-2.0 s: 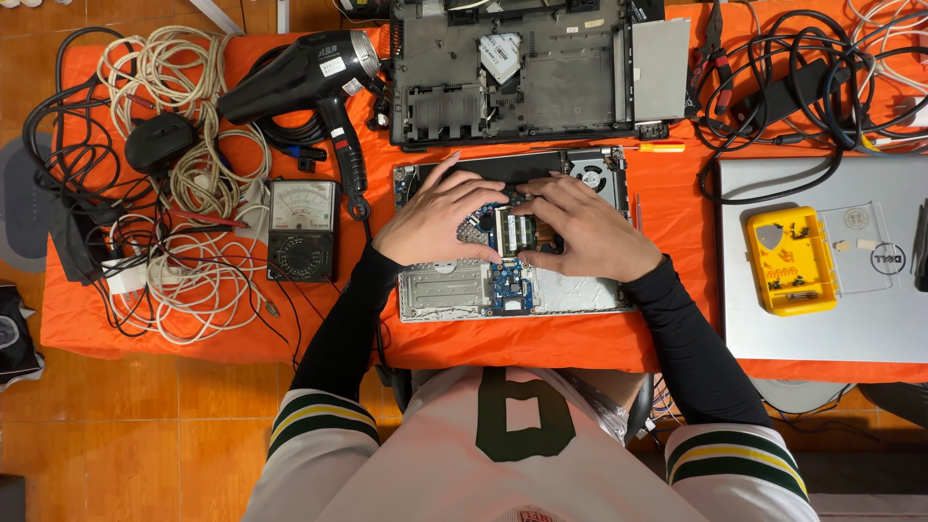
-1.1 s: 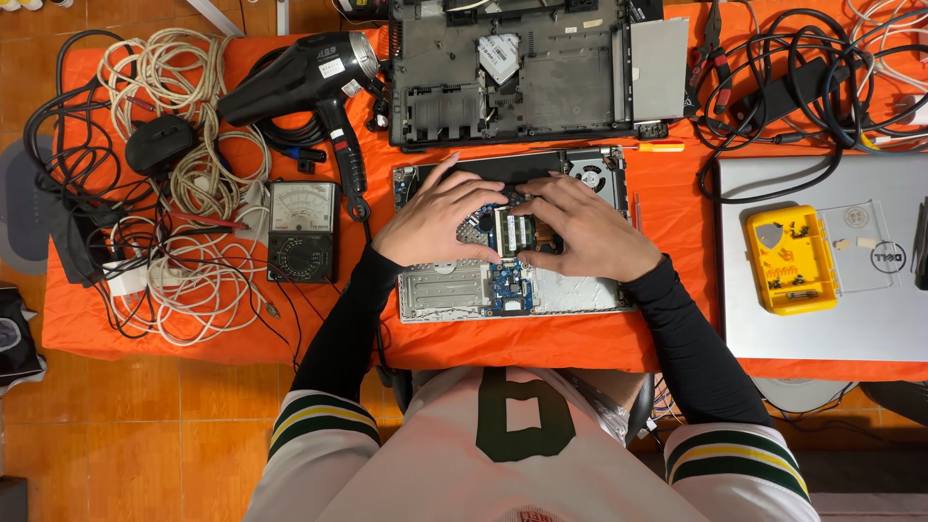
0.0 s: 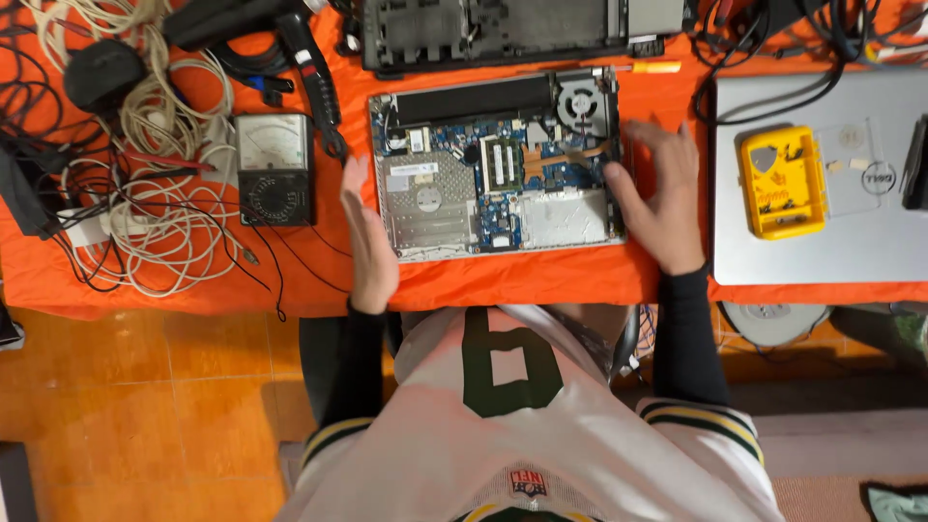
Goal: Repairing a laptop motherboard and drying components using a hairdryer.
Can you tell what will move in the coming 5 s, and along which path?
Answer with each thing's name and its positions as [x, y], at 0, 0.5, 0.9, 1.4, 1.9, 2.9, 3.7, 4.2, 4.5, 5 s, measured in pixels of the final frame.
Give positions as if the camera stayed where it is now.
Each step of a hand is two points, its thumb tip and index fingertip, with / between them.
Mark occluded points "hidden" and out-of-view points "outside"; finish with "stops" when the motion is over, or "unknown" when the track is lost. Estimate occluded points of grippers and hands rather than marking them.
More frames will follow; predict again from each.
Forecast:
left hand: [361, 210]/[348, 157] [376, 221]/[374, 174] [377, 219]/[366, 172] [427, 206]/[409, 182] [531, 140]/[530, 123] [546, 123]/[547, 129] [557, 128]/[558, 125] [556, 132]/[558, 130] stops
right hand: [608, 169]/[628, 135] [598, 201]/[613, 171] [589, 200]/[607, 165] [608, 156]/[615, 139] [607, 156]/[612, 141] [568, 137]/[613, 90] [563, 141]/[607, 91] [560, 146]/[603, 101] stops

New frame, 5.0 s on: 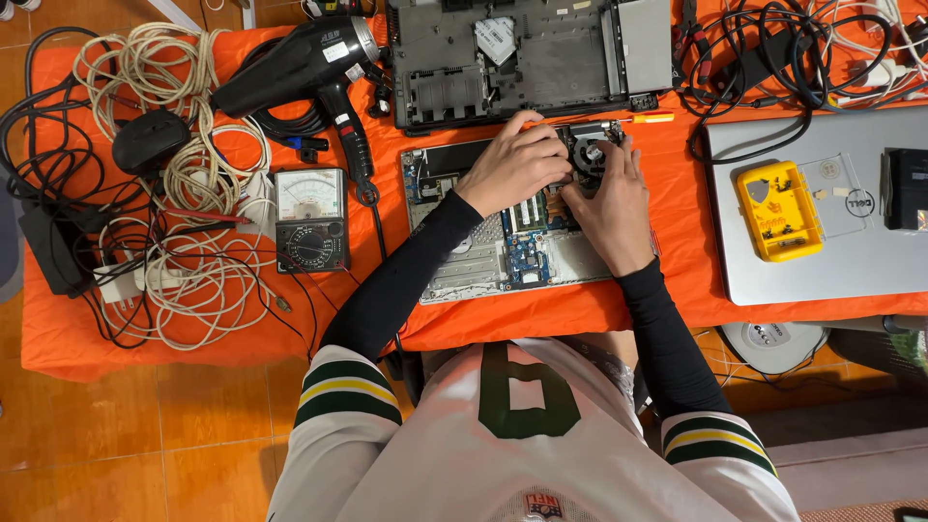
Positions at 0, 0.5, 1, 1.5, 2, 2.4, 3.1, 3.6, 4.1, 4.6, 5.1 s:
left hand: [562, 177]/[566, 170] [564, 177]/[565, 168] [562, 173]/[560, 167] [554, 178]/[555, 169] [560, 177]/[554, 169] [558, 176]/[551, 171] [558, 179]/[555, 170] [556, 183]/[556, 171] [559, 172]/[563, 169] [557, 168]/[548, 170] [548, 164]/[542, 167]
right hand: [568, 186]/[602, 142] [568, 182]/[599, 143] [591, 178]/[634, 127] [588, 185]/[615, 147] [569, 188]/[602, 147] [565, 189]/[600, 149] [570, 187]/[601, 143] [562, 192]/[591, 153] [559, 195]/[591, 163] [556, 194]/[591, 166] [556, 201]/[589, 160]

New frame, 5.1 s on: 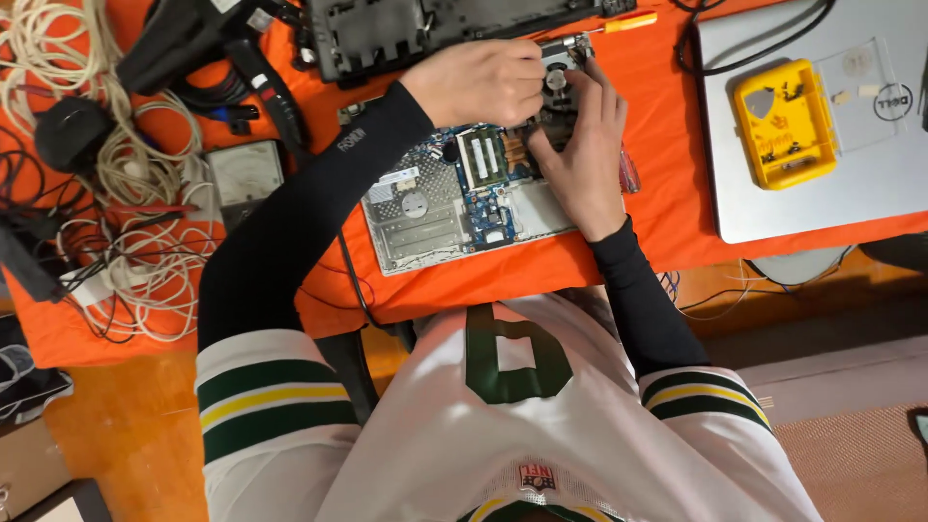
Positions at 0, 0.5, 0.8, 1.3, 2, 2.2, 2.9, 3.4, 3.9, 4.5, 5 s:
left hand: [522, 86]/[515, 92] [523, 82]/[515, 81] [527, 81]/[522, 80] [525, 85]/[534, 85] [536, 89]/[539, 74] [537, 89]/[532, 76] [525, 89]/[535, 77] [509, 127]/[530, 112] [527, 127]/[529, 112] [506, 131]/[500, 102] [381, 215]/[370, 177]
right hand: [537, 131]/[574, 75] [536, 132]/[574, 72] [537, 132]/[573, 72] [539, 136]/[575, 76] [542, 135]/[576, 94] [542, 136]/[575, 95] [544, 136]/[585, 79] [541, 136]/[577, 83] [541, 137]/[577, 83] [569, 138]/[604, 89] [649, 158]/[651, 137]

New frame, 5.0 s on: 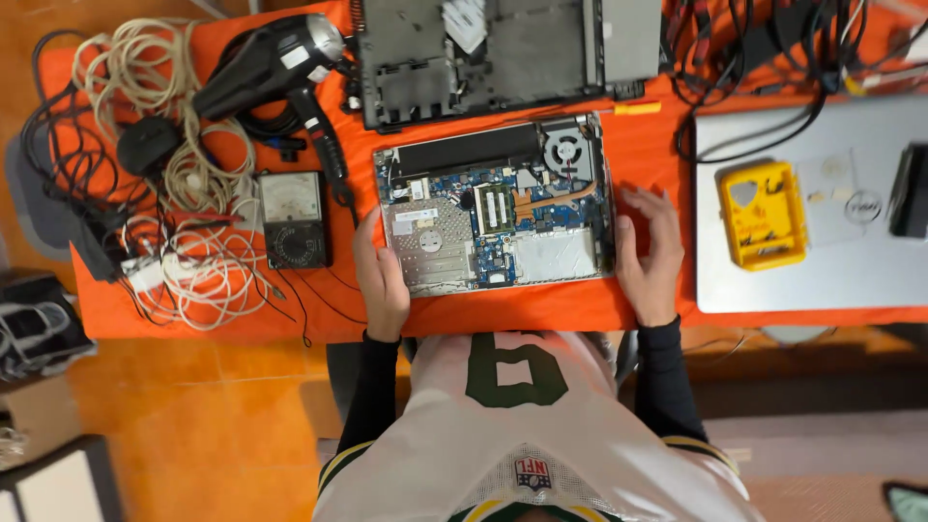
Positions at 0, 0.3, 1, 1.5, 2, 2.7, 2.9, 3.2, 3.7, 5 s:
left hand: [384, 248]/[376, 213] [387, 267]/[376, 231] [386, 268]/[374, 234] [396, 261]/[384, 231] [397, 262]/[379, 231] [381, 269]/[367, 228] [374, 270]/[361, 229] [370, 273]/[354, 229] [379, 267]/[355, 229] [389, 272]/[363, 237]
right hand: [625, 216]/[628, 199] [603, 223]/[609, 199] [598, 233]/[611, 248] [581, 254]/[603, 261] [590, 246]/[601, 260] [622, 215]/[616, 219] [608, 203]/[606, 205] [551, 164]/[550, 161] [450, 141]/[451, 65] [318, 141]/[317, 91]

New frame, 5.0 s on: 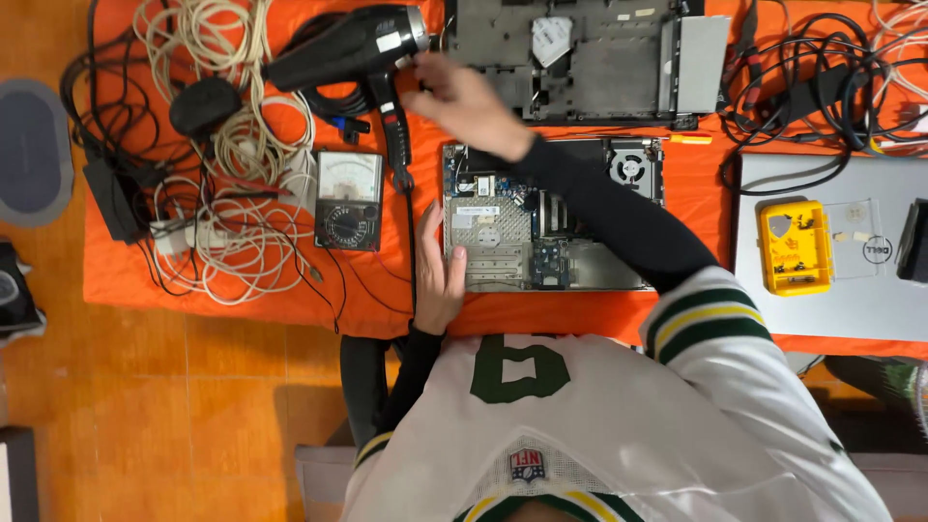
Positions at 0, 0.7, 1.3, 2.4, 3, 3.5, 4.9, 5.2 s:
black hair dryer: [358, 52] [369, 40] [560, 106] [753, 161] [672, 187] [569, 213] [551, 222] [555, 220]
left hand: [459, 245]/[437, 206] [475, 264]/[458, 225] [443, 284]/[430, 263] [413, 140]/[416, 106] [411, 139]/[415, 104] [396, 134]/[425, 92] [381, 134]/[422, 142] [372, 142]/[426, 144]
right hand: [412, 102]/[419, 56] [374, 77]/[380, 88] [581, 138]/[561, 116] [699, 231]/[688, 187] [641, 233]/[641, 246] [586, 261]/[569, 243] [563, 269]/[565, 273] [565, 268]/[572, 273]

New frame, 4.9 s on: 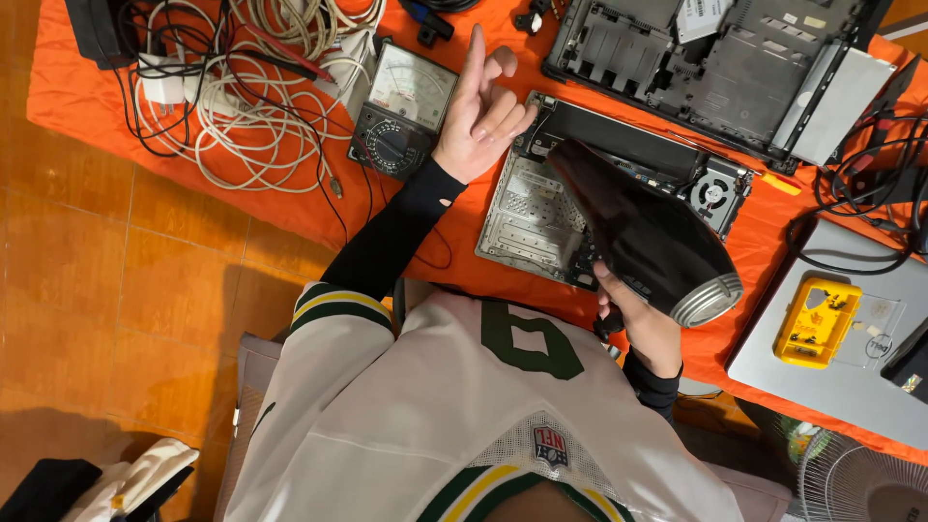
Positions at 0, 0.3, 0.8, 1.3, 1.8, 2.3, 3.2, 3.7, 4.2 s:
black hair dryer: [648, 236] [655, 237] [650, 238] [650, 236] [652, 237] [655, 234] [646, 229] [630, 218] [621, 211]
left hand: [463, 43]/[511, 74] [451, 48]/[513, 78] [441, 50]/[508, 81] [467, 50]/[496, 117] [470, 60]/[467, 134] [468, 57]/[467, 136] [465, 63]/[471, 140] [484, 78]/[480, 108] [457, 58]/[470, 122]
right hand: [603, 270]/[601, 273] [605, 270]/[608, 276] [602, 270]/[603, 270] [602, 271]/[599, 269] [604, 271]/[601, 267] [605, 266]/[606, 271] [599, 264]/[600, 261] [588, 253]/[587, 249] [583, 252]/[578, 246]

